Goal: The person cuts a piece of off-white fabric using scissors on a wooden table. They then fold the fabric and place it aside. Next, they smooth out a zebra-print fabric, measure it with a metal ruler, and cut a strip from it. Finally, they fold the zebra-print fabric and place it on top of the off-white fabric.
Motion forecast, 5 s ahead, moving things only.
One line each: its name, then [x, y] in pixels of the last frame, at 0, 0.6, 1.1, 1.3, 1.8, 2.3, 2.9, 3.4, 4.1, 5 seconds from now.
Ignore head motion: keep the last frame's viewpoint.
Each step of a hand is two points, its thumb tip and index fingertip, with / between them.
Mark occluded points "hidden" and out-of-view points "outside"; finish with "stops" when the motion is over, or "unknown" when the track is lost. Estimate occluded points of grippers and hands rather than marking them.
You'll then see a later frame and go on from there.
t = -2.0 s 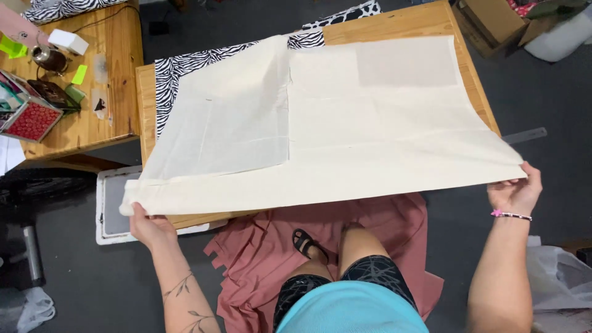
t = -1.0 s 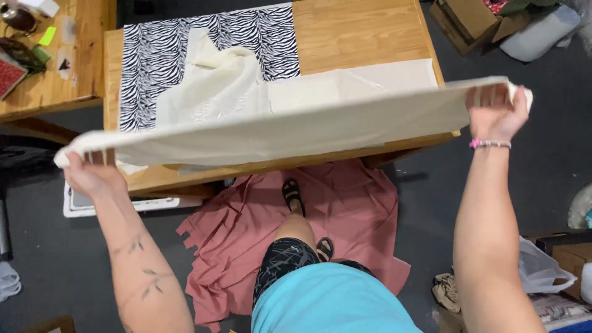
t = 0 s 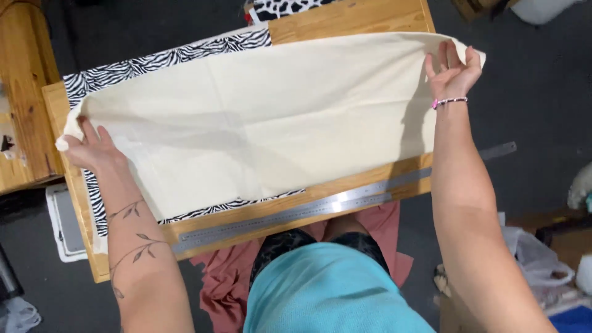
off-white fabric: [273, 125] [264, 126] [272, 131] [272, 133] [278, 123] [274, 119] [270, 118] [258, 84] [285, 110] [273, 98]
left hand: [63, 147]/[68, 144] [130, 135]/[119, 126] [316, 186]/[315, 176] [316, 178]/[312, 174] [311, 149]/[308, 147] [290, 166]/[293, 160] [203, 199]/[207, 186] [57, 149]/[67, 131] [173, 201]/[176, 210] [192, 112]/[180, 112]
right hand: [467, 52]/[455, 48] [427, 46]/[418, 44] [428, 139]/[426, 134] [402, 153]/[401, 145] [358, 149]/[352, 126] [385, 119]/[374, 112] [433, 87]/[415, 77] [475, 37]/[460, 20] [391, 147]/[402, 147] [294, 143]/[303, 129]

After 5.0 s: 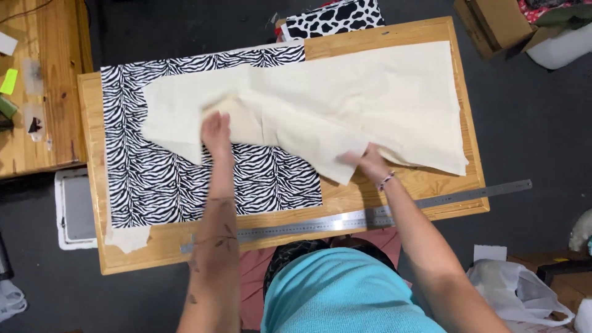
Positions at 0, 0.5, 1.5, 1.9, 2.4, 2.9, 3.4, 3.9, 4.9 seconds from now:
off-white fabric: [310, 111] [309, 112] [297, 159] [269, 172] [293, 144] [296, 143] [296, 140] [292, 142] [280, 139]
left hand: [228, 115]/[215, 113] [279, 145]/[314, 155] [132, 275]/[120, 271] [97, 251]/[54, 253] [228, 160]/[221, 142] [187, 236]/[186, 241] [164, 230]/[148, 229] [130, 201]/[110, 186] [274, 214]/[269, 199]
right hand: [333, 158]/[341, 146] [338, 165]/[328, 144] [342, 220]/[327, 209] [337, 201]/[331, 200] [351, 153]/[340, 156] [339, 184]/[332, 182] [345, 176]/[336, 172] [345, 167]/[337, 166] [332, 188]/[322, 184]

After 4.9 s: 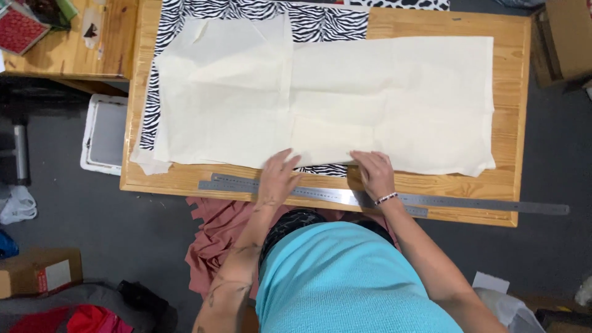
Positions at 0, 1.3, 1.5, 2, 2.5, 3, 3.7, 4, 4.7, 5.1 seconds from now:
off-white fabric: [319, 102] [331, 97] [329, 108] [323, 130] [312, 123] [315, 125] [321, 130] [322, 127] [324, 137] [337, 124]
left hand: [295, 173]/[296, 156] [321, 153]/[330, 143] [325, 163]/[333, 158] [331, 190]/[332, 190] [327, 194]/[331, 190] [319, 188]/[309, 197] [291, 188]/[283, 189] [291, 189]/[281, 192] [236, 184]/[236, 185] [212, 151]/[221, 148]
right hand: [360, 162]/[351, 155] [367, 148]/[368, 144] [374, 166]/[375, 162] [350, 79]/[351, 63] [351, 63]/[352, 58] [388, 78]/[396, 63] [468, 109]/[506, 101] [481, 116]/[494, 120] [314, 81]/[314, 72] [286, 103]/[294, 90]

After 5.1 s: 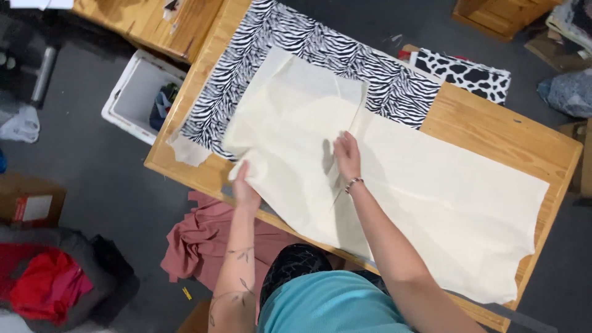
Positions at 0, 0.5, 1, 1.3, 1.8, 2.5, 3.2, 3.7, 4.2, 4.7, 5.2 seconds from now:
off-white fabric: [375, 176] [423, 201] [431, 199] [419, 197] [429, 200] [431, 207] [440, 216] [432, 210] [423, 205] [430, 209] [437, 210]
left hand: [250, 161]/[257, 159] [405, 257]/[404, 243] [391, 260]/[412, 249] [361, 223]/[357, 210] [322, 198]/[318, 198] [331, 229]/[329, 216] [304, 236]/[309, 235] [330, 235]/[317, 229] [386, 269]/[381, 244] [383, 246]/[378, 237] [398, 264]/[388, 246]
right hand: [336, 140]/[346, 129] [492, 201]/[451, 186] [454, 174]/[467, 164] [443, 198]/[454, 193] [417, 256]/[422, 249] [413, 267]/[419, 267] [432, 261]/[440, 250] [412, 276]/[422, 263] [487, 280]/[519, 284] [499, 279]/[504, 281] [513, 269]/[515, 270]

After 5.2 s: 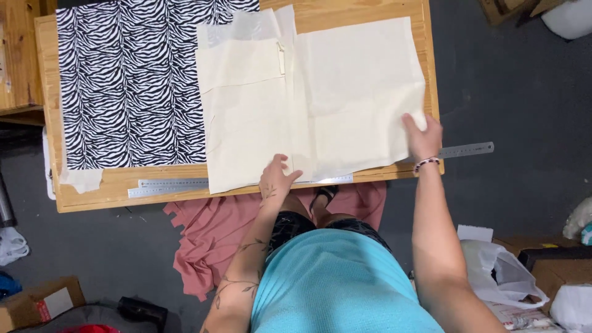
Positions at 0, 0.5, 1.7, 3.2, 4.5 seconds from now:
off-white fabric: [305, 102] [256, 103] [266, 109] [270, 138] [342, 44]
metal scissors: hidden [350, 108] [350, 108] [350, 108] [338, 111]
left hand: [301, 171]/[288, 161] [228, 123]/[226, 122] [223, 106]/[211, 102] [227, 117]/[225, 119] [276, 157]/[257, 131]
right hand: [399, 113]/[408, 113] [236, 167]/[239, 161] [289, 92]/[305, 72] [295, 127]/[303, 118] [346, 128]/[347, 120]

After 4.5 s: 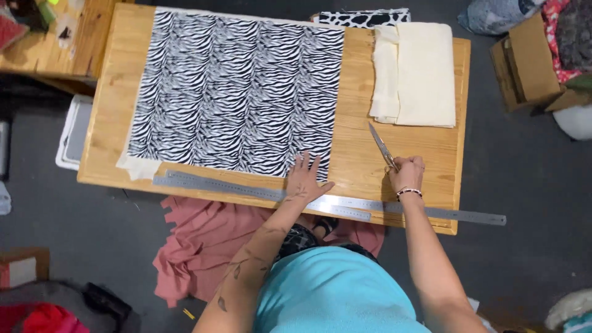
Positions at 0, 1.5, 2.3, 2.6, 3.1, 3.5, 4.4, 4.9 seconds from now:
zebra-print fabric: [236, 95] [221, 90] [210, 86] [205, 86] [207, 86] [208, 86] [202, 90] [209, 93]
metal scissors: [386, 153] [208, 176] [204, 165] [193, 166] [187, 166] [182, 166] [176, 165] [175, 165]
left hand: [333, 185]/[318, 157] [143, 167]/[148, 170] [144, 172]/[150, 175] [140, 171]/[149, 180] [147, 174]/[151, 181] [150, 174]/[156, 180] [149, 174]/[151, 182] [131, 173]/[138, 178]
right hand: [393, 170]/[395, 163] [196, 186]/[215, 179] [188, 172]/[209, 169] [180, 175]/[199, 168] [169, 175]/[191, 170] [167, 176]/[188, 169] [162, 173]/[182, 167] [163, 175]/[180, 167]

